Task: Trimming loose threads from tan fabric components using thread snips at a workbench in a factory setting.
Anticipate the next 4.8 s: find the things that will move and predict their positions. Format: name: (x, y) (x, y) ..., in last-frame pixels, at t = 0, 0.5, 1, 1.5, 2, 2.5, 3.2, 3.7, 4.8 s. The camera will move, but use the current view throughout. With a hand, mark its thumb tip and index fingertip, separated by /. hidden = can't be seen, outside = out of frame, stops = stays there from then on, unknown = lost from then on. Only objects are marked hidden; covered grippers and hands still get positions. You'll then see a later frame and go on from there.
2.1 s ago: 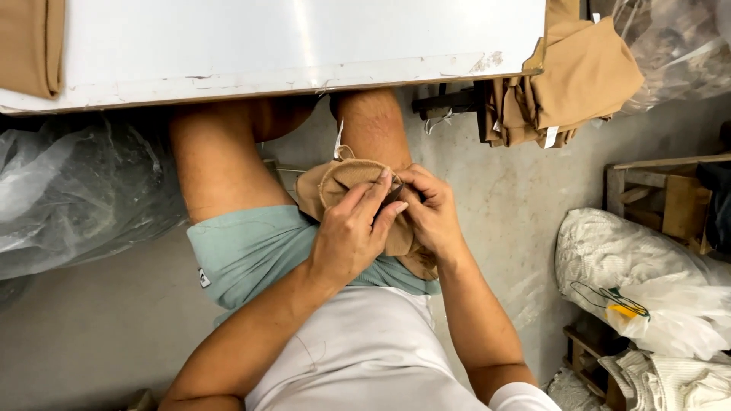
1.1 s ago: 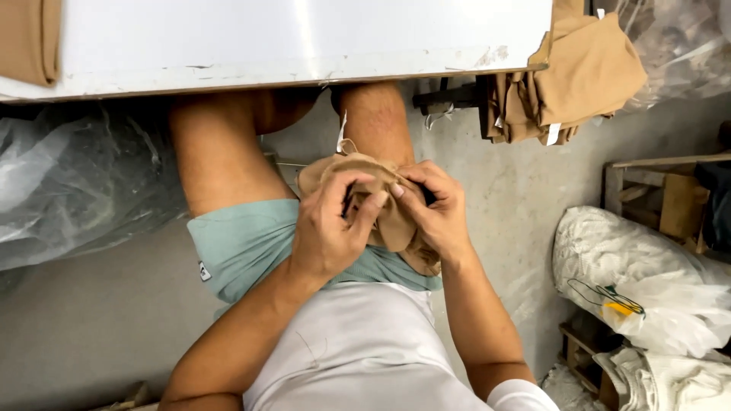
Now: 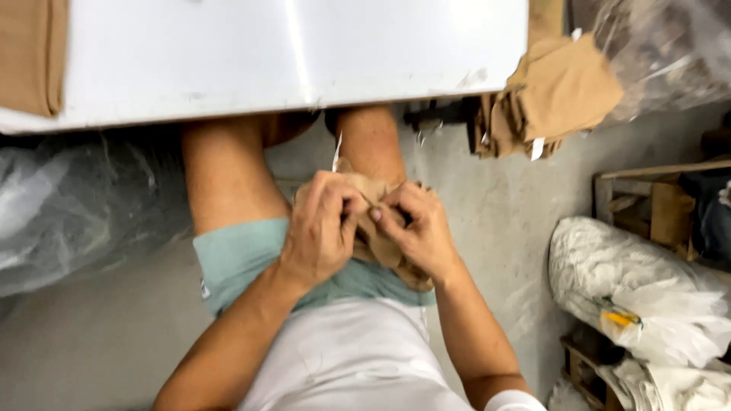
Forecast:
tan fabric piece with white label: (368, 226) (382, 221) (397, 229) (394, 241) (376, 222) (370, 212) stops
thread snips with blue handle: (344, 215) (345, 201) (346, 189) (334, 191) (360, 193) (386, 195) (386, 186) stops
left hand: (362, 200)/(357, 202) (308, 170)/(314, 166) (365, 188)/(355, 162) (369, 205)/(357, 204) (321, 162)/(322, 143) (391, 205)/(384, 169) (396, 198)/(382, 164) stops
right hand: (373, 211)/(379, 209) (402, 199)/(403, 200) (429, 189)/(416, 187) (425, 194)/(426, 199) (406, 172)/(402, 174) (395, 170)/(387, 167) (398, 179)/(387, 168) stops

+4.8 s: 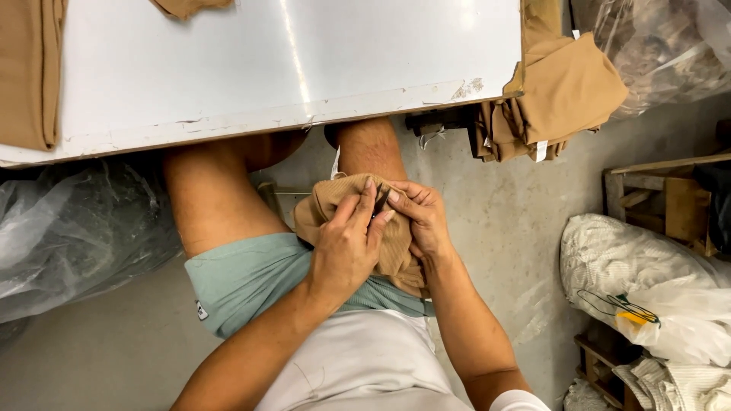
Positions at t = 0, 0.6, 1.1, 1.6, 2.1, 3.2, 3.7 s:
tan fabric piece with white label: (365, 225) (363, 230) (365, 233) (372, 237) (373, 240) (386, 252) (405, 251)
thread snips with blue handle: (380, 201) (378, 216) (376, 225) (329, 213) (345, 194) (339, 211) (327, 255)
left hand: (391, 213)/(374, 180) (392, 218)/(379, 185) (384, 226)/(379, 194) (347, 200)/(348, 181) (358, 190)/(354, 195) (352, 194)/(361, 201) (342, 234)/(352, 252)
right hand: (391, 193)/(382, 184) (381, 197)/(379, 189) (369, 203)/(371, 198) (372, 203)/(369, 193) (367, 208)/(363, 203) (370, 194)/(354, 184) (390, 238)/(380, 230)

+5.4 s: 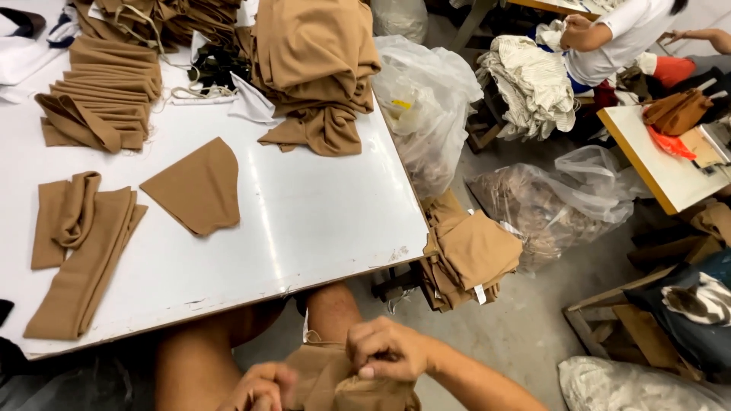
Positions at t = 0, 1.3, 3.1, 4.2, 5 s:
tan fabric piece with white label: (343, 382) (357, 379) (369, 378) (351, 390) (330, 390)
thread snips with blue handle: hidden (268, 404) hidden hidden (343, 380)
left hand: (263, 392)/outside (309, 383)/(319, 398) (243, 402)/(255, 381) (367, 401)/outside (364, 361)/(379, 362)
right hand: (359, 374)/(361, 375) (438, 394)/(444, 396) (449, 373)/(472, 380) unknown

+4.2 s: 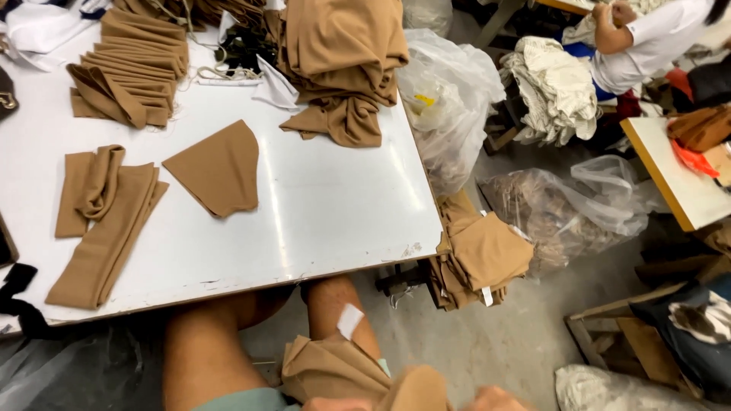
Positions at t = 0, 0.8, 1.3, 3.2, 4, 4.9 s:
tan fabric piece with white label: (360, 379) (341, 377) (385, 377) (384, 378) (361, 367) (376, 369)
thread snips with blue handle: hidden (354, 369) hidden hidden (337, 377) (308, 357)
left hand: (375, 391)/(379, 410) (377, 351)/(390, 354) (359, 364)/(365, 363) (375, 393)/(338, 400) (373, 381)/(342, 391) (322, 336)/(323, 358)

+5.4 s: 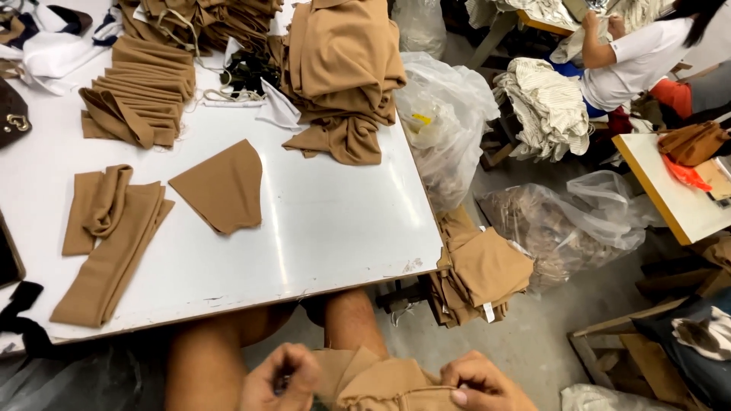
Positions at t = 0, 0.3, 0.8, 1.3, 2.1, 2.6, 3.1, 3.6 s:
tan fabric piece with white label: (377, 382) (355, 376) (365, 381) (369, 381) (357, 378) stops
left hand: (315, 358)/(307, 374) (394, 392)/(405, 376) (352, 398)/outside (380, 378)/(372, 371) (366, 376)/(376, 379) (371, 384)/(372, 381) (373, 388)/(380, 389) (365, 385)/(373, 388)
right hand: (448, 389)/(461, 403) (408, 399)/(414, 408) (423, 408)/outside (393, 377)/(392, 359) outside/(364, 408) (379, 400)/(371, 382) (381, 402)/(370, 397) (380, 402)/(373, 383)

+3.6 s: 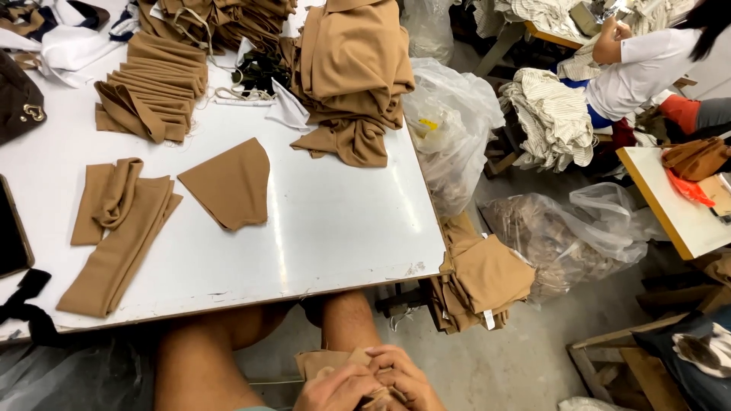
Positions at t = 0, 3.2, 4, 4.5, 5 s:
left hand: (369, 382)/(376, 386) (323, 396)/outside unknown
right hand: (383, 400)/(376, 381) (387, 401)/(409, 406) outside (453, 393)/(425, 368) (434, 403)/outside

